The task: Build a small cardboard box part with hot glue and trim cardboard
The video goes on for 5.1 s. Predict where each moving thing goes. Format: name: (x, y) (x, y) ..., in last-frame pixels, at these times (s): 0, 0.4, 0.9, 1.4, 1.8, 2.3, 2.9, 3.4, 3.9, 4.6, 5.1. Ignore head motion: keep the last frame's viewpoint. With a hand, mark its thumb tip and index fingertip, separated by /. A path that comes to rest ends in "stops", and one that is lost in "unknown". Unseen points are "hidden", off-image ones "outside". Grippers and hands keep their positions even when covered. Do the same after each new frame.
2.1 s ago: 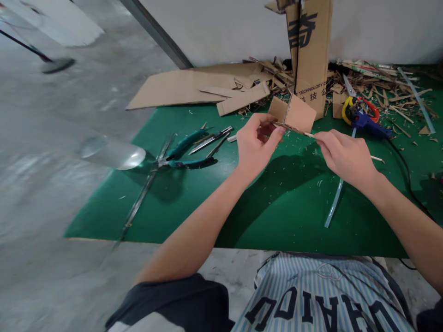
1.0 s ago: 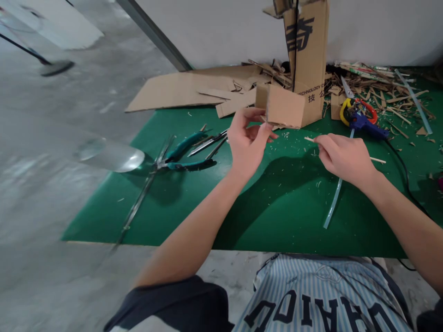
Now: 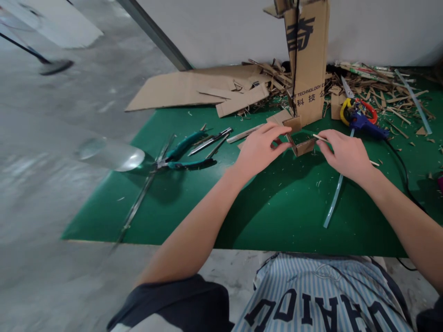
thin wooden stick: (345, 150) (348, 144) (346, 151) (342, 158) (345, 155) (334, 161) (352, 83) (316, 120) (330, 133) (325, 135) (325, 135)
left hand: (287, 145)/(292, 132) (287, 143)/(292, 134) (291, 149)/(296, 135) (309, 159)/(303, 168) (271, 139)/(266, 164) (279, 147)/(285, 148) (302, 164)/(283, 110) (299, 153)/(297, 133) (284, 132)/(281, 127) (294, 131)/(284, 122) (291, 133)/(285, 132)
right hand: (321, 141)/(318, 139) (328, 136)/(319, 130) (314, 152)/(310, 141) (317, 159)/(308, 150) (311, 161)/(309, 165) (297, 177)/(300, 179) (350, 73)/(338, 52) (317, 124)/(310, 119) (323, 127)/(315, 127) (306, 117)/(304, 131) (293, 136)/(302, 149)

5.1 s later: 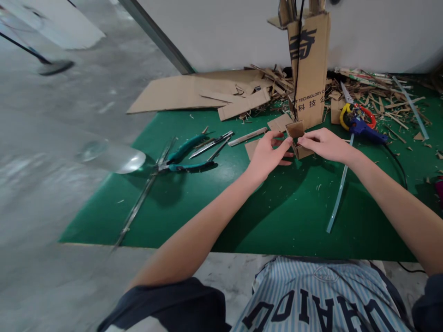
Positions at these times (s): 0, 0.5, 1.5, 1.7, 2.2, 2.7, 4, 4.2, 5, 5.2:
left hand: (292, 137)/(286, 136) (291, 137)/(287, 137) (294, 146)/(295, 137) (297, 148)/(292, 130) (303, 154)/(285, 129) (298, 153)/(288, 133) (287, 141)/(261, 107) (288, 141)/(266, 111) (281, 131)/(270, 123) (286, 136)/(274, 125)
right hand: (294, 140)/(303, 153) (296, 146)/(295, 150) (301, 141)/(293, 131) (296, 136)/(296, 131) (292, 129)/(298, 129) (292, 129)/(298, 131) (300, 123)/(301, 122) (303, 128)/(301, 129) (315, 123)/(315, 133) (297, 145)/(304, 148)

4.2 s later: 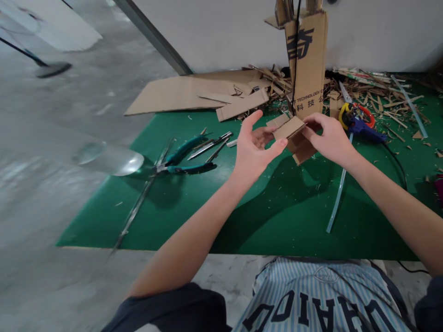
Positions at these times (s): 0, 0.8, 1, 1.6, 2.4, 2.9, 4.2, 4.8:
small folded cardboard box part: (296, 138) (293, 142) (297, 148) (300, 157) (300, 157) (300, 157) (302, 149) (303, 147)
thin metal rod tool: (218, 150) (218, 150) (218, 150) (218, 150) (218, 150) hidden (327, 149) (319, 166)
long translucent glue stick: (341, 184) (341, 184) (341, 184) (341, 184) (361, 188) (353, 187) (345, 186) (338, 182)
left hand: (287, 142)/(264, 112) (280, 132)/(269, 123) (285, 137)/(272, 126) (290, 147)/(280, 133) (193, 89)/(219, 108) unknown
right hand: (301, 128)/(299, 129) (314, 123)/(314, 133) (296, 146)/(302, 148) (387, 66)/(371, 78) (339, 150)/(347, 160) (334, 150)/(342, 158) (331, 159)/(321, 149) (329, 171)/(317, 162)

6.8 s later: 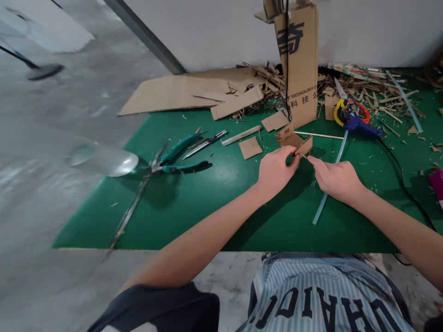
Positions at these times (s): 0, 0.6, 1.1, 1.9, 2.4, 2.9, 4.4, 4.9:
small folded cardboard box part: (295, 141) (293, 140) (292, 140) (294, 139) (292, 138) (292, 135) (288, 132) (289, 129)
left hand: (297, 156)/(297, 157) (297, 156)/(297, 159) (295, 155)/(296, 159) (294, 154)/(298, 154) (292, 154)/(299, 153) (290, 151)/(297, 153) (291, 149)/(295, 142) (290, 148)/(294, 141)
right hand: (319, 168)/(310, 159) (319, 166)/(309, 158) (314, 163)/(309, 159) (314, 165)/(308, 161) (306, 155)/(303, 160) (305, 161)/(302, 159) (301, 152)/(301, 157) (300, 156)/(300, 160)

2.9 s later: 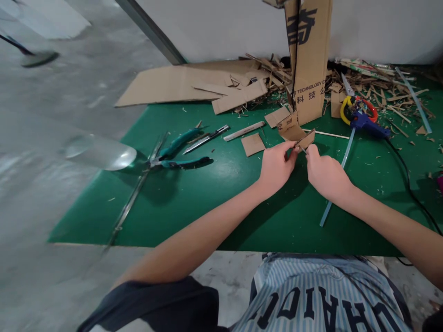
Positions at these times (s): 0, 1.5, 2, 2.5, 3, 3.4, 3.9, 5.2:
small folded cardboard box part: (296, 133) (293, 130) (294, 126) (293, 124) (294, 126) (295, 124) (296, 127) (298, 137)
left hand: (295, 150)/(302, 151) (296, 147)/(300, 139) (295, 146)/(299, 139) (297, 148)/(301, 141) (296, 150)/(302, 141) (297, 150)/(302, 141) (299, 151)/(303, 143) (298, 151)/(305, 144)
right hand: (310, 160)/(306, 158) (306, 150)/(306, 155) (305, 154)/(306, 158) (307, 151)/(309, 156) (309, 156)/(308, 159) (305, 153)/(309, 155) (305, 152)/(309, 156) (302, 188)/(303, 142)

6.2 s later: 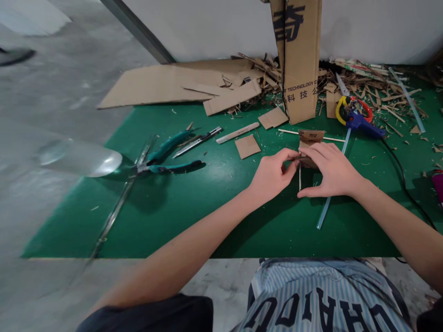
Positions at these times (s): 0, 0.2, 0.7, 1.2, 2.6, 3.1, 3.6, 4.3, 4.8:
thin metal rod tool: (300, 177) (299, 177) (298, 177) (297, 177) (298, 172) (300, 170) (301, 164) (304, 156) (303, 155)
left hand: (295, 162)/(301, 158) (295, 164)/(300, 159) (293, 165)/(299, 161) (293, 165)/(299, 161) (293, 164)/(301, 160) (294, 165)/(302, 160) (295, 165)/(302, 160) (288, 161)/(294, 155) (299, 138)/(307, 130)
right hand: (295, 199)/(296, 153) (295, 197)/(294, 153) (291, 199)/(294, 158) (290, 198)/(295, 161) (291, 189)/(294, 160) (292, 188)/(296, 159) (294, 181)/(296, 161) (297, 176)/(297, 162) (299, 174)/(297, 165)

